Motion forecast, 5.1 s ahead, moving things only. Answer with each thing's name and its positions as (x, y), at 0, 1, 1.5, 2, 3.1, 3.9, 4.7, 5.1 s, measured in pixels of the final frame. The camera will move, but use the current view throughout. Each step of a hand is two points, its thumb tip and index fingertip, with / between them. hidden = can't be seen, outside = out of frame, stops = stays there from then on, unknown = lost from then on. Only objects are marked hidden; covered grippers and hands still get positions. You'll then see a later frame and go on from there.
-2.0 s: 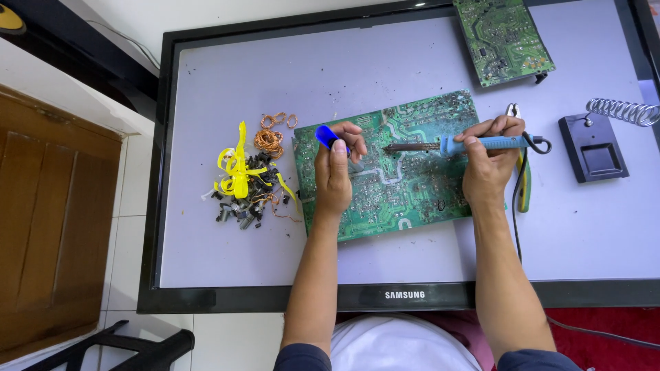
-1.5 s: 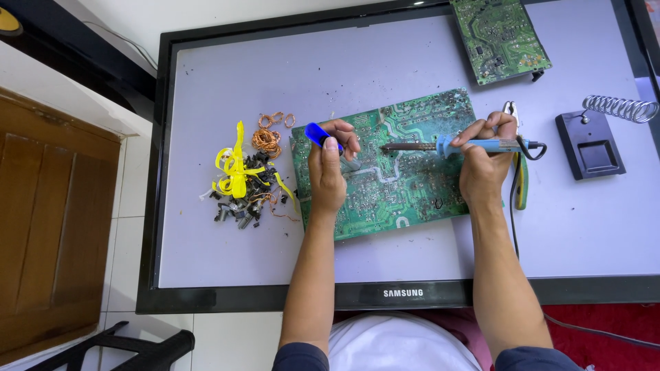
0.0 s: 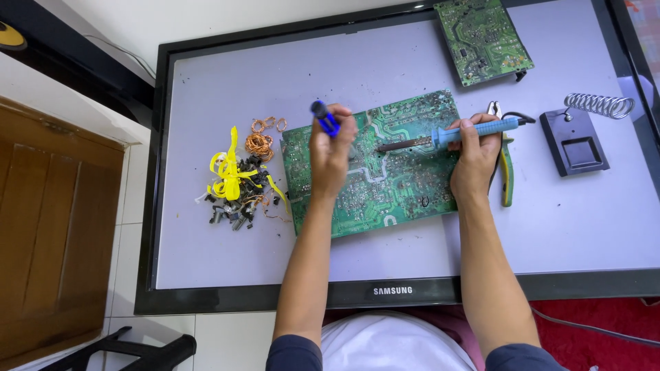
light blue soldering iron: (449, 136) (428, 134) (427, 138) (427, 140) (438, 137) (438, 133) (426, 135) (426, 139)
blue and grey desoldering pump: (330, 124) (332, 126) (320, 131) (314, 125) (336, 106) (319, 138) (316, 128) (310, 124)
left hand: (351, 122)/(351, 116) (339, 125)/(355, 106) (318, 122)/(340, 107) (305, 114)/(324, 98) (348, 100)/(355, 90) (293, 120)/(328, 142) (319, 121)/(337, 111) (302, 113)/(321, 111)
right hand: (464, 119)/(472, 122) (445, 120)/(453, 123) (437, 127)/(453, 129) (434, 134)/(457, 128) (452, 123)/(470, 125) (460, 118)/(470, 122) (440, 123)/(459, 125) (434, 129)/(460, 125)

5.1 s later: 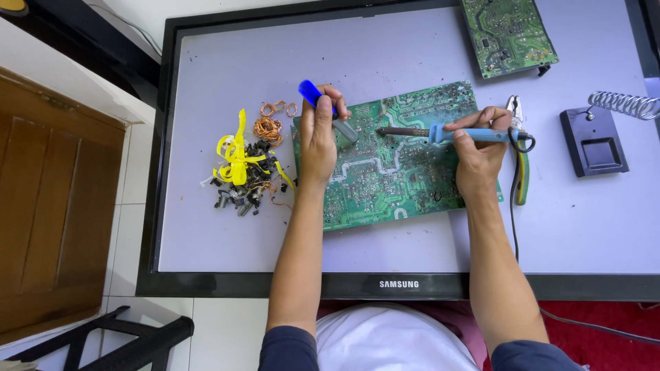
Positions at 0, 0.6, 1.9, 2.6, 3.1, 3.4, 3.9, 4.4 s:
light blue soldering iron: (445, 134) (456, 136) (455, 125) (422, 101) (425, 98) (431, 102) (421, 117) (422, 122)
blue and grey desoldering pump: (328, 111) (352, 94) (326, 140) (323, 139) (313, 141) stops
left hand: (321, 100)/(340, 98) (365, 84)/(363, 77) (310, 125)/(344, 144) (324, 137)/(343, 138) (311, 138)/(330, 138) (309, 138)/(330, 138) (308, 138)/(327, 139) (302, 138)/(322, 138)
right hand: (455, 124)/(482, 120) (471, 123)/(495, 120) (471, 112)/(482, 113) (430, 82)/(444, 85) (442, 78)/(451, 84) (448, 84)/(458, 90) (438, 98)/(445, 105) (439, 102)/(444, 108)

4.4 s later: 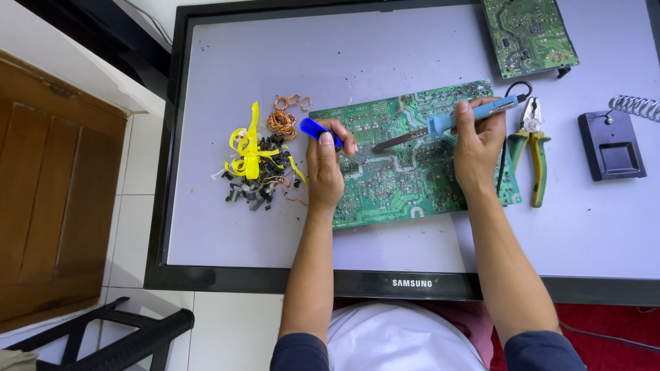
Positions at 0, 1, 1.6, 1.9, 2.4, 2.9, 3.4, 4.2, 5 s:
light blue soldering iron: (444, 123) (445, 126) (438, 128) (439, 128) (430, 141) (445, 143) (436, 143) (436, 140) (400, 121)
blue and grey desoldering pump: (331, 140) (330, 141) (329, 141) (325, 143) (315, 143) (316, 143) (314, 143) (314, 143) (297, 143)
left hand: (326, 135)/(345, 136) (324, 136)/(343, 136) (322, 136)/(341, 137) (316, 139)/(334, 138) (307, 139)/(324, 136) (308, 139)/(328, 136) (306, 140)/(326, 136) (305, 138)/(324, 135) (285, 135)/(300, 130)
right hand: (464, 103)/(468, 109) (464, 106)/(469, 112) (454, 108)/(460, 113) (458, 109)/(462, 115) (449, 125)/(458, 128) (466, 127)/(473, 132) (456, 126)/(461, 130) (455, 122)/(461, 128) (393, 112)/(411, 109)

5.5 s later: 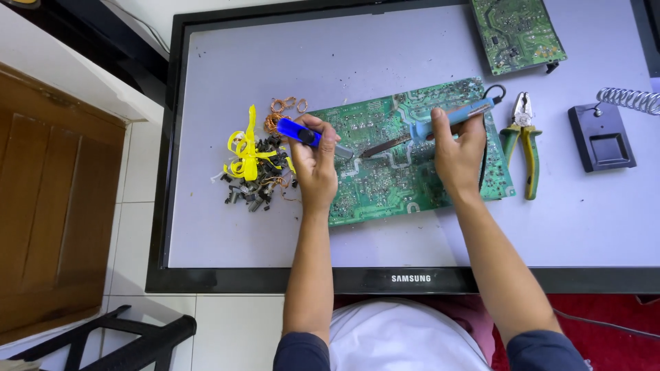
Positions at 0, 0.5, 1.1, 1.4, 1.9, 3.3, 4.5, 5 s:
light blue soldering iron: (427, 127) (456, 136) (442, 141) (432, 141) (431, 142) (434, 141) (428, 139) (383, 129)
blue and grey desoldering pump: (313, 139) (329, 137) (313, 147) (312, 153) (318, 139) (297, 142) (299, 142) (291, 142)
left hand: (329, 130)/(321, 124) (345, 131)/(340, 128) (274, 149)/(323, 145) (287, 143)/(325, 163) (319, 138)/(338, 143) (289, 133)/(301, 128) (291, 133)/(304, 130) (298, 135)/(292, 126)
right hand: (439, 112)/(444, 118) (477, 117)/(481, 125) (462, 121)/(462, 130) (451, 123)/(452, 131) (448, 127)/(448, 135) (449, 121)/(455, 130) (444, 118)/(450, 128) (368, 123)/(382, 124)

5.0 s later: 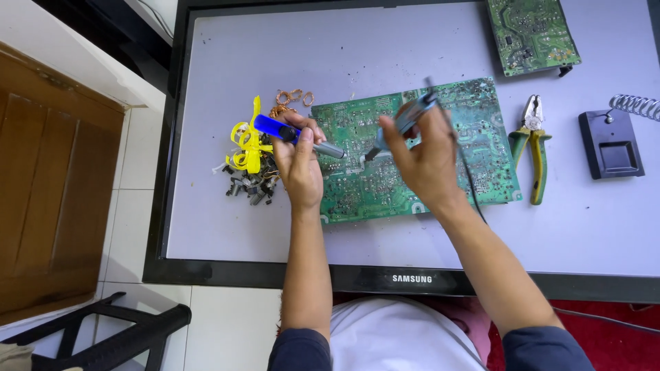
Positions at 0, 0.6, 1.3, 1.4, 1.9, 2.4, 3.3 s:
light blue soldering iron: (395, 128) (431, 125) (455, 143) (455, 144) (438, 147) stops
blue and grey desoldering pump: (299, 137) (313, 133) (333, 134) (335, 136) (312, 142) (311, 150) (322, 138)
left hand: (306, 130)/(301, 120) (328, 125)/(315, 114) (349, 130)/(344, 124) (351, 131)/(346, 128) (281, 141)/(321, 136) (281, 147)/(325, 160) (323, 134)/(339, 134)
right hand: (379, 121)/(394, 123) (445, 105)/(449, 109) (474, 130)/(479, 135) (474, 130)/(478, 135) (457, 134)/(460, 138) stops

